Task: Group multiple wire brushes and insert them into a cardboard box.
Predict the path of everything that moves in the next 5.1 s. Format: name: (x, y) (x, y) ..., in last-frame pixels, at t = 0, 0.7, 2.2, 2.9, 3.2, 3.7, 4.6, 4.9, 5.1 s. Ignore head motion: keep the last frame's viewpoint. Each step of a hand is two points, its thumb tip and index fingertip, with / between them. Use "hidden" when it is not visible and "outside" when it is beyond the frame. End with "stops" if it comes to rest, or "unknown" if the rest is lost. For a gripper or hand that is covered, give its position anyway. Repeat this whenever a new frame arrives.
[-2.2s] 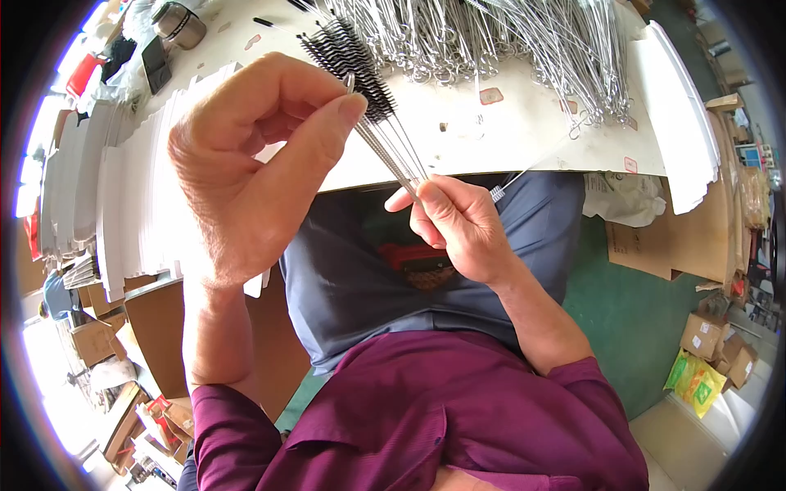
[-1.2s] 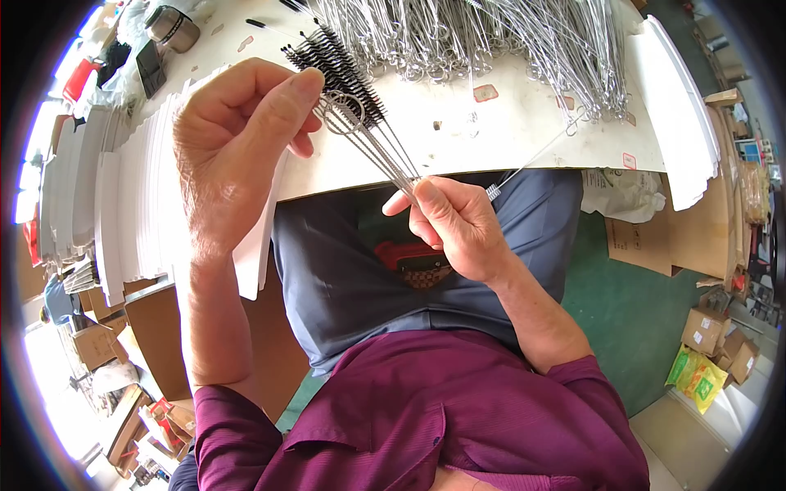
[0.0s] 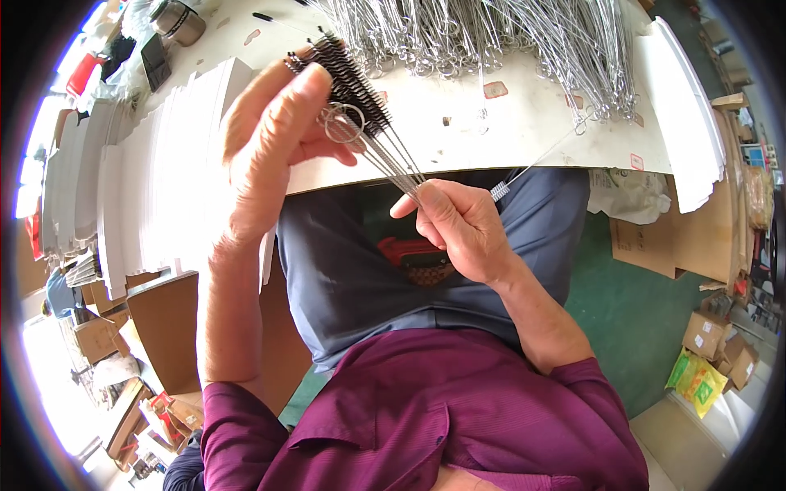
bundle of wire brushes: (388, 150) (385, 159) (417, 180) (403, 200) (381, 247) (374, 248) (424, 246) (427, 257) (428, 262)
long white cardboard box: (238, 83) (238, 83) (273, 135) (233, 164) (203, 160) (192, 174) (258, 186) (310, 246) (297, 292)
left hand: (312, 69)/(344, 69) (310, 73)/(328, 75) (285, 169)/(251, 141) (252, 172)/(264, 156) (214, 153)/(222, 128) (203, 165)/(228, 133) (320, 189)/(361, 184) (402, 310)/(392, 279) (402, 306)/(396, 247)
right hand: (427, 187)/(399, 218) (429, 196)/(409, 222) (431, 199)/(420, 222) (421, 216)/(408, 234) (402, 263)/(400, 279) (403, 263)/(409, 285) (391, 272)/(397, 209) (425, 283)/(421, 236) (420, 296)/(422, 264)

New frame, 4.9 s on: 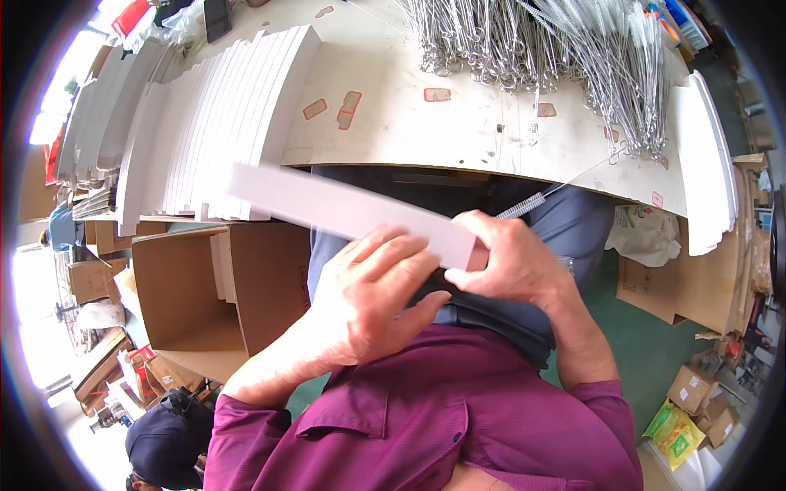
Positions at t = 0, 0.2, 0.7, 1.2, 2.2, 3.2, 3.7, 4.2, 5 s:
bundle of wire brushes: (461, 248) (461, 253) (461, 268) (481, 251) (463, 236) hidden hidden hidden hidden
long white cardboard box: (356, 212) (329, 256) (342, 283) (358, 279) (362, 267) (366, 269) (372, 273) stops
left hand: (434, 291)/(434, 256) (429, 291)/(437, 231) (426, 283)/(419, 258) (434, 268)/(420, 248) (424, 259)/(419, 225) (428, 260)/(421, 222) (445, 262)/(428, 214) (448, 260)/(427, 210) (440, 251)/(417, 197)
right hand: (454, 273)/(456, 229) (445, 287)/(452, 256) (446, 292)/(449, 244) (490, 202)/(501, 200) (467, 212)/(466, 211) (448, 235)/(444, 221) (450, 256)/(439, 230) (445, 252)/(439, 229) (428, 243)/(426, 230)

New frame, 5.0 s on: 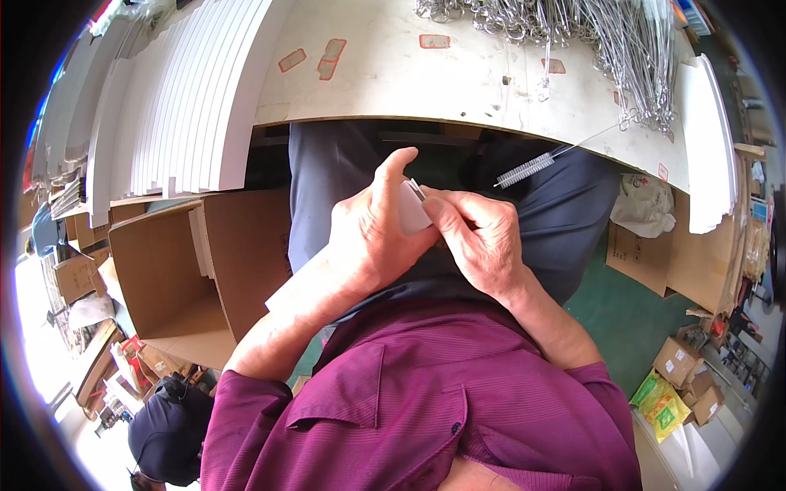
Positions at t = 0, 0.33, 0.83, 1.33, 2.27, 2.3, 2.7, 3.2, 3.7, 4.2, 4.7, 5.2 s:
long white cardboard box: (360, 248) (356, 251) (361, 248) (365, 246) (365, 247) (365, 247) (366, 246) (365, 247) (367, 247) (368, 255) (389, 241) (395, 245)
left hand: (436, 215)/(411, 155) (430, 218)/(420, 163) (429, 233)/(414, 189) (428, 235)/(416, 185) (429, 236)/(417, 187) (429, 237)/(417, 187) (426, 228)/(416, 180) (420, 232)/(412, 181) (421, 234)/(414, 183) (426, 241)/(421, 194) (434, 233)/(419, 182) (434, 243)/(424, 190)
right hand: (425, 206)/(422, 192) (412, 213)/(421, 204) (434, 195)/(442, 194) (443, 190)/(446, 193) (446, 190)/(449, 196) (446, 189)/(449, 196) (446, 180)/(447, 193) (439, 183)/(445, 197) (438, 177)/(450, 198) (440, 191)/(450, 209) (430, 210)/(435, 172) (413, 232)/(428, 172)

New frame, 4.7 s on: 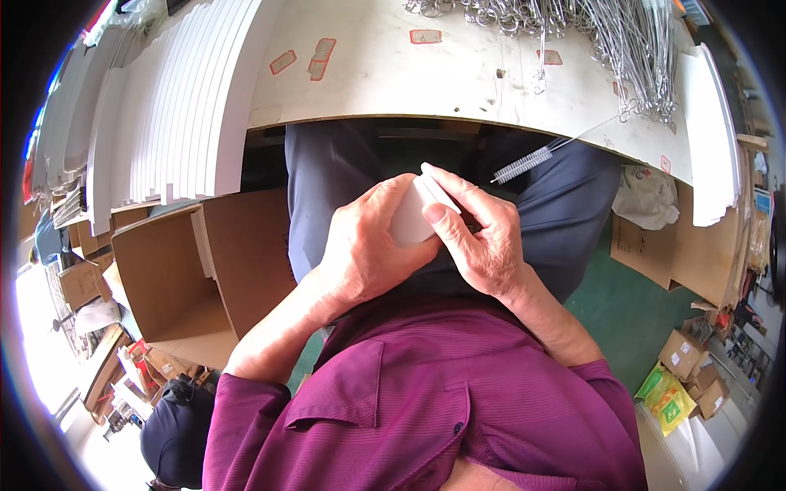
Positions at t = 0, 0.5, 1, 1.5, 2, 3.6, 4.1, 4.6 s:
long white cardboard box: (387, 239) (394, 244) (394, 243) (398, 234) (394, 227) stops
left hand: (433, 231)/(416, 180) (433, 241)/(421, 187) (431, 232)/(421, 180) (434, 226)/(419, 174) (413, 256)/(395, 203) (410, 241)/(393, 191) stops
right hand: (427, 208)/(432, 168) (411, 230)/(424, 169) (414, 222)/(426, 159) (424, 204)/(423, 156) (466, 172)/(462, 130) (461, 163)/(456, 137) unknown

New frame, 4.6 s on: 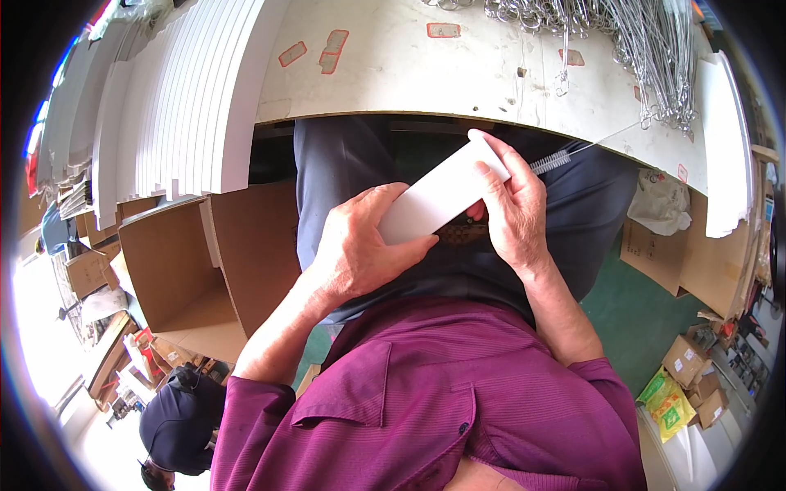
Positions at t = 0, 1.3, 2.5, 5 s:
left hand: (423, 241)/(407, 190) (427, 241)/(410, 190) (441, 237)/(420, 184) (436, 243)/(414, 187)

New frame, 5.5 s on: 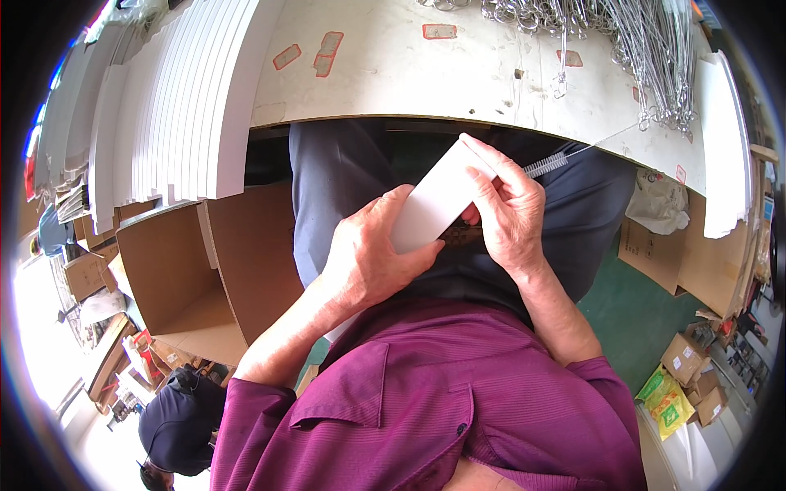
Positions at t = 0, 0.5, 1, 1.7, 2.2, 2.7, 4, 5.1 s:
long white cardboard box: (411, 228) (399, 230) (367, 238) (132, 157) (111, 128) (109, 135) (113, 129) (91, 128)
left hand: (431, 246)/(412, 190) (421, 245)/(401, 189) (401, 258)/(375, 202) (142, 171)/(127, 163) (120, 137)/(111, 135) (117, 172)/(84, 194) (111, 163)/(105, 194) (395, 87)/(386, 60)
right hand: (468, 170)/(463, 137) (470, 168)/(455, 138) (482, 148)/(466, 117) (474, 82)/(465, 71) (476, 87)/(471, 78) (474, 87)/(469, 78) (467, 91)/(463, 83) (626, 153)/(629, 142)

